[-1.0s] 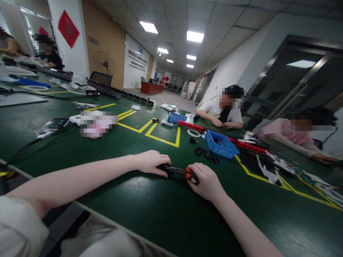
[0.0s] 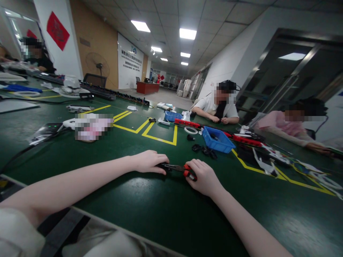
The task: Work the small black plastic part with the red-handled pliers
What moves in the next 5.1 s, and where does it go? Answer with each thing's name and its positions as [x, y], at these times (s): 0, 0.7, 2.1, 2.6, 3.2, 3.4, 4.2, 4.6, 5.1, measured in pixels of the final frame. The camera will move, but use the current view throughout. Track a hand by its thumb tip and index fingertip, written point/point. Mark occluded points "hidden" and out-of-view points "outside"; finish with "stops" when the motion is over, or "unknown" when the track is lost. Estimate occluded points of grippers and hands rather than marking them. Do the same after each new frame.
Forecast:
right hand: [189, 175]/[185, 167] [188, 174]/[185, 167] [183, 174]/[183, 163] stops

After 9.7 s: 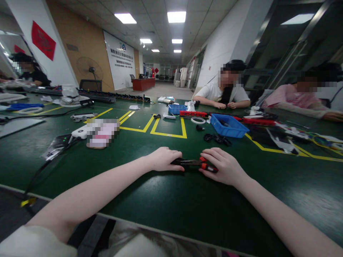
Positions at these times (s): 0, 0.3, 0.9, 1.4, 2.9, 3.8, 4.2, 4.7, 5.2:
red-handled pliers: [203, 163] [203, 163] [202, 162] [203, 161] [198, 162] [195, 173] stops
small black plastic part: [180, 163] [180, 162] [179, 161] [180, 160] [179, 161] [194, 138] [205, 135] hidden hidden
small black plastic part: [218, 138] [218, 138] [218, 138] [218, 138] [218, 138] [218, 138] [218, 138] [221, 141] [222, 144]
left hand: [183, 170]/[179, 161] [183, 170]/[179, 160] [183, 168]/[177, 159] [183, 167]/[179, 159] [182, 170]/[182, 160] [196, 140]/[192, 138] [207, 136]/[202, 130] [220, 144]/[223, 141] [225, 152]/[223, 149]
right hand: [202, 167]/[198, 156] [201, 167]/[200, 158] [202, 167]/[202, 158] [202, 166]/[201, 157] [196, 167]/[197, 160] [195, 178]/[193, 168] [196, 180]/[196, 169] stops

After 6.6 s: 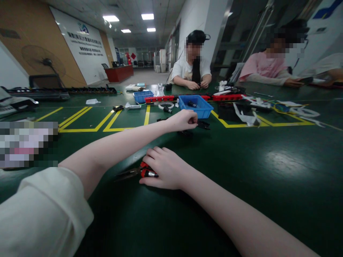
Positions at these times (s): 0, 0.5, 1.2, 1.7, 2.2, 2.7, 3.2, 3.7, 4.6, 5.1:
red-handled pliers: [143, 171] [140, 175] [153, 153] [155, 148] [156, 148] [155, 147] [155, 147] [152, 149] [137, 156] [140, 154]
small black plastic part: [200, 124] [224, 176] [115, 152] [109, 151] [120, 149] [120, 149] [113, 147] [111, 149] [119, 153] [120, 152]
left hand: [197, 125]/[195, 124] [197, 167]/[197, 163] [104, 148]/[106, 149] [98, 148]/[101, 147] [118, 129]/[119, 129] [120, 128]/[120, 129] [116, 145]/[118, 144] [102, 148]/[109, 147] [113, 160]/[121, 146] [113, 163]/[119, 155]
right hand: [139, 181]/[145, 163] [140, 180]/[139, 159] [151, 160]/[154, 147] [154, 154]/[156, 142] [155, 154]/[156, 142] [154, 153]/[157, 143] [154, 155]/[158, 140] [151, 156]/[160, 144] [137, 162]/[142, 149] [142, 161]/[143, 147]

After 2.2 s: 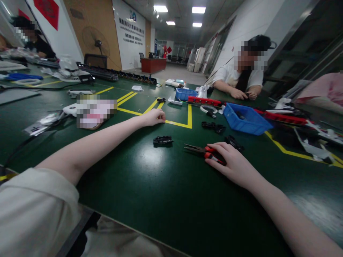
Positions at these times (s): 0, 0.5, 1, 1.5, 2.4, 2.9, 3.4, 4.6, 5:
red-handled pliers: [207, 153] [207, 152] [206, 152] [204, 153] [192, 156] [196, 155] [196, 156] [195, 158] [198, 158]
small black plastic part: [163, 141] [163, 141] [164, 139] [164, 141] [170, 147] [171, 146] [172, 148] [170, 151] [171, 152]
left hand: [164, 122]/[164, 122] [169, 122]/[167, 123] [172, 138]/[172, 137] [164, 138]/[166, 139] [169, 152]/[179, 141] [169, 155]/[176, 150] [169, 155]/[172, 152] [168, 158]/[169, 154] [168, 157]/[172, 154]
right hand: [207, 159]/[207, 147] [206, 158]/[207, 148] [206, 160]/[208, 146] [204, 160]/[212, 150] [194, 163]/[198, 151] [197, 162]/[199, 149] [198, 164]/[200, 152] [196, 165]/[198, 153] [201, 162]/[203, 151]

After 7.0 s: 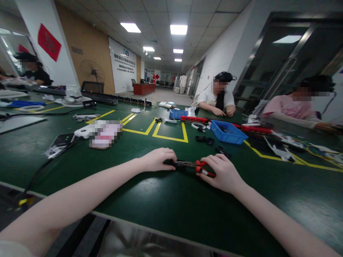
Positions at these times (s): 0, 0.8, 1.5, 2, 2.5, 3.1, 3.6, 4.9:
left hand: [175, 170]/[176, 165] [174, 170]/[177, 167] [174, 169]/[178, 165] [174, 169]/[178, 165] [176, 169]/[181, 167] [176, 171]/[183, 164] [176, 173]/[183, 163] [176, 172]/[181, 167]
right hand: [200, 172]/[201, 163] [202, 172]/[201, 159] [200, 173]/[201, 162] [200, 174]/[200, 164] [203, 172]/[201, 162] [205, 174]/[201, 162] stops

